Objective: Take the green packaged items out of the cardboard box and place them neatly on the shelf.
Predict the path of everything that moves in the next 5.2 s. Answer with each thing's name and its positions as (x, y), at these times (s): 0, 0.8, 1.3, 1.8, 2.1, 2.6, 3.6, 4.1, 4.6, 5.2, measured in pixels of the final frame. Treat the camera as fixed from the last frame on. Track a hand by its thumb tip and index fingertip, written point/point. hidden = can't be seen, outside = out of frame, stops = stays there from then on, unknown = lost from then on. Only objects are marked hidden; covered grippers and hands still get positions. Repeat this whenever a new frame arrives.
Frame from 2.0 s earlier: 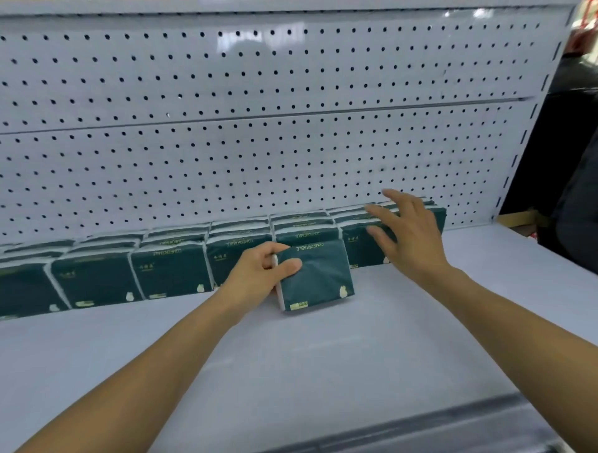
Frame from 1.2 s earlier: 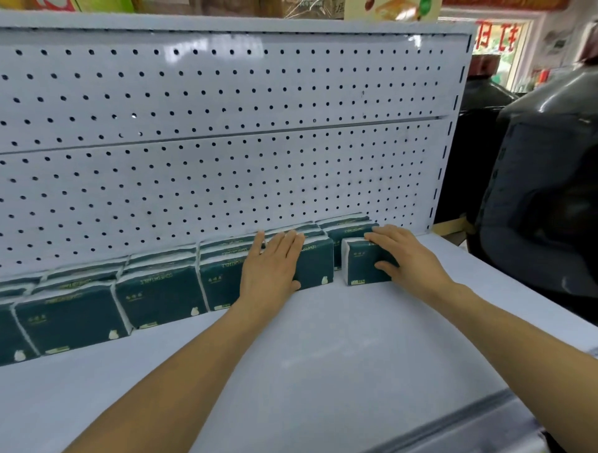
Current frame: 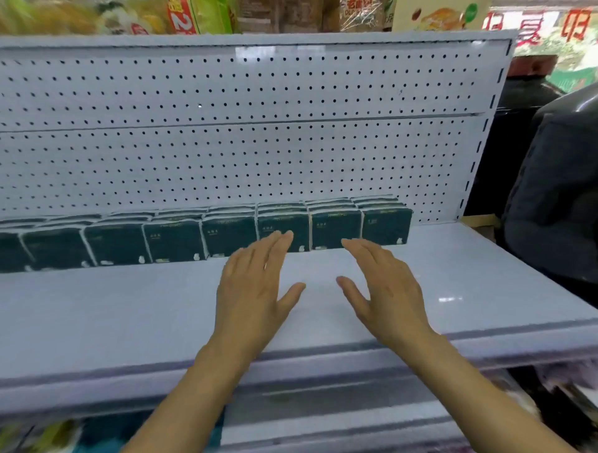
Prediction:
green tissue pack: hidden hidden hidden outside outside outside outside outside outside (20, 293)
left hand: (301, 283)/(284, 236) outside outside outside outside outside outside outside outside outside
right hand: (340, 279)/(347, 243) outside outside outside outside outside outside outside (15, 264)/(8, 244) outside

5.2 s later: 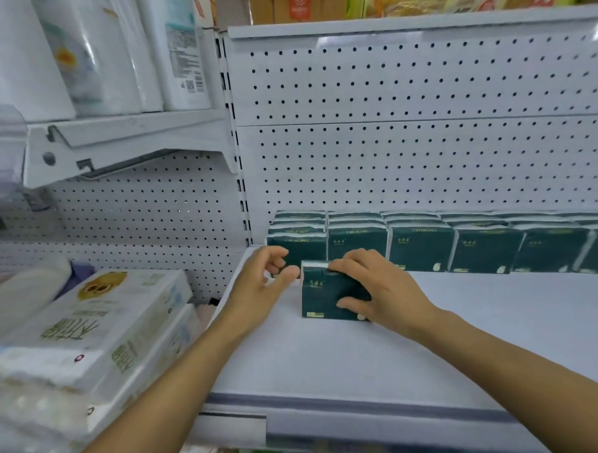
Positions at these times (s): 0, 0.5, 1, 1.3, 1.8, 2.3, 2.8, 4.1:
green tissue pack: (334, 292) (353, 256) stops
left hand: (297, 267)/(288, 254) (287, 262)/(287, 229) (297, 254)/(287, 217) (302, 303)/(289, 250) outside outside outside outside
right hand: (339, 304)/(331, 267) (361, 267)/(358, 240) (353, 260)/(355, 228) (355, 298)/(361, 252) outside outside outside outside

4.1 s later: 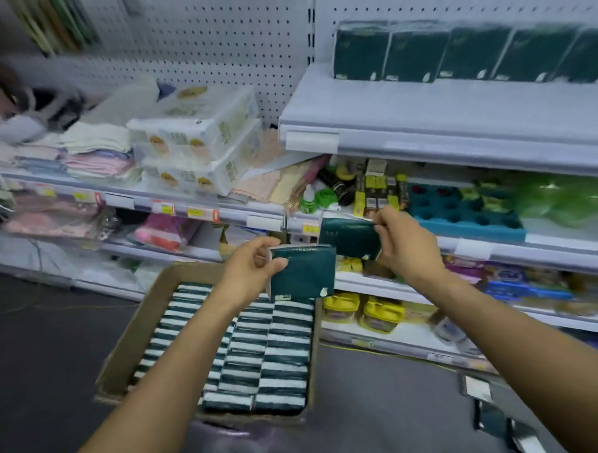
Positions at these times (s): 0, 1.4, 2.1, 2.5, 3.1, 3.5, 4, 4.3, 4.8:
green tissue pack: (350, 237) (513, 72) (475, 50) (502, 27) (464, 66) (481, 54) (472, 57) stops
green tissue pack: (303, 273) (448, 73) (444, 79) (490, 85) (517, 74) (524, 66) (530, 60) stops
left hand: (285, 258)/(280, 242) (442, 46)/(437, 35) (438, 56)/(440, 43) (494, 44)/(494, 23) (451, 77)/(466, 36) (492, 56)/(495, 2) (511, 124)/(501, 74) (450, 227)/(425, 186) (313, 314)/(290, 280)
right hand: (378, 224)/(378, 227) (530, 59)/(532, 40) (486, 46)/(493, 29) (507, 80)/(507, 48) (536, 69)/(543, 40) (544, 51)/(565, 10) (551, 121)/(562, 86) (497, 220)/(492, 188) (366, 315)/(361, 285)

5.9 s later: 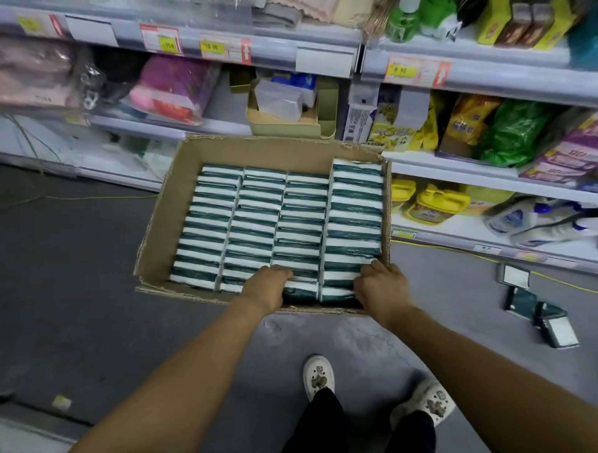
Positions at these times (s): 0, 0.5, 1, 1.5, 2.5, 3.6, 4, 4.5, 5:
green tissue pack: (342, 293) (412, 242) outside hidden outside hidden outside outside outside
green tissue pack: (296, 291) (327, 255) outside hidden outside outside outside outside outside
left hand: (273, 293)/(291, 273) (313, 248)/(312, 226) outside unknown
right hand: (372, 316)/(369, 307) (443, 223)/(446, 238) outside unknown

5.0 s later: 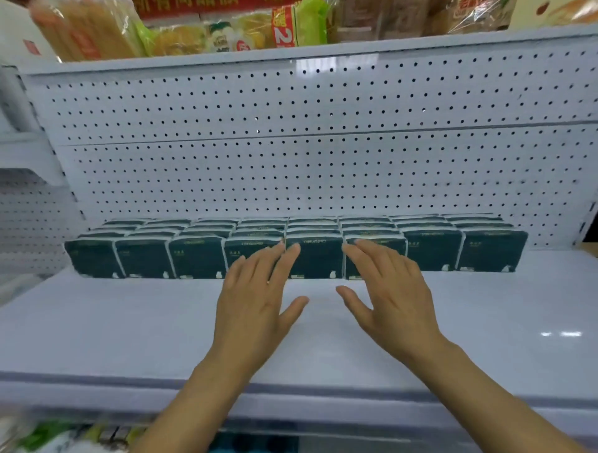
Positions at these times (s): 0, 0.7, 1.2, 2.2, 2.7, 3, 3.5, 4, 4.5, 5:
green tissue pack: hidden hidden hidden outside outside outside outside (453, 355) (459, 294) (437, 262)
green tissue pack: hidden hidden outside outside outside outside outside (299, 428) (369, 303) (391, 286)
left hand: (303, 296)/(290, 247) outside outside outside outside outside outside (276, 367)/(276, 338) (350, 275)/(349, 260) (374, 265)/(373, 253)
right hand: (341, 287)/(351, 247) outside outside outside outside outside outside (488, 366)/(473, 334) (476, 298)/(477, 262) (455, 259)/(451, 235)

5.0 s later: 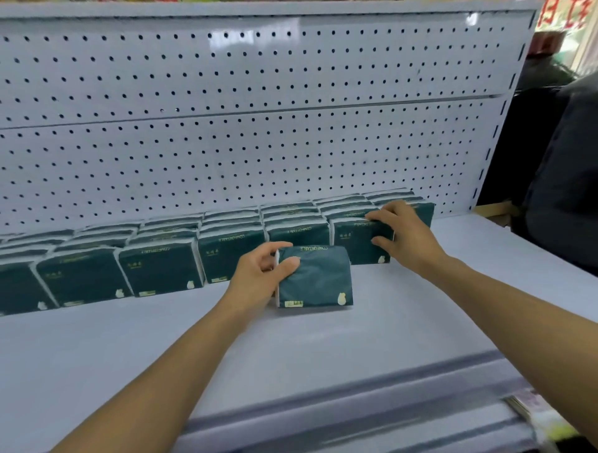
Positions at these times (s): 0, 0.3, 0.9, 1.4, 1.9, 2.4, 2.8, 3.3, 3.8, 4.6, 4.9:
green tissue pack: (315, 276) (321, 274) (423, 253) (409, 233) (420, 232) (420, 232) hidden hidden hidden hidden hidden
left hand: (296, 257)/(295, 244) (302, 258)/(299, 244) (366, 238)/(360, 216) (350, 252)/(354, 221) (377, 239)/(376, 191) (324, 400)/(288, 332) outside unknown
right hand: (375, 237)/(370, 214) (370, 233)/(365, 211) (430, 257)/(421, 228) (415, 233)/(411, 207) (415, 224)/(422, 190) (356, 361)/(353, 307) outside unknown

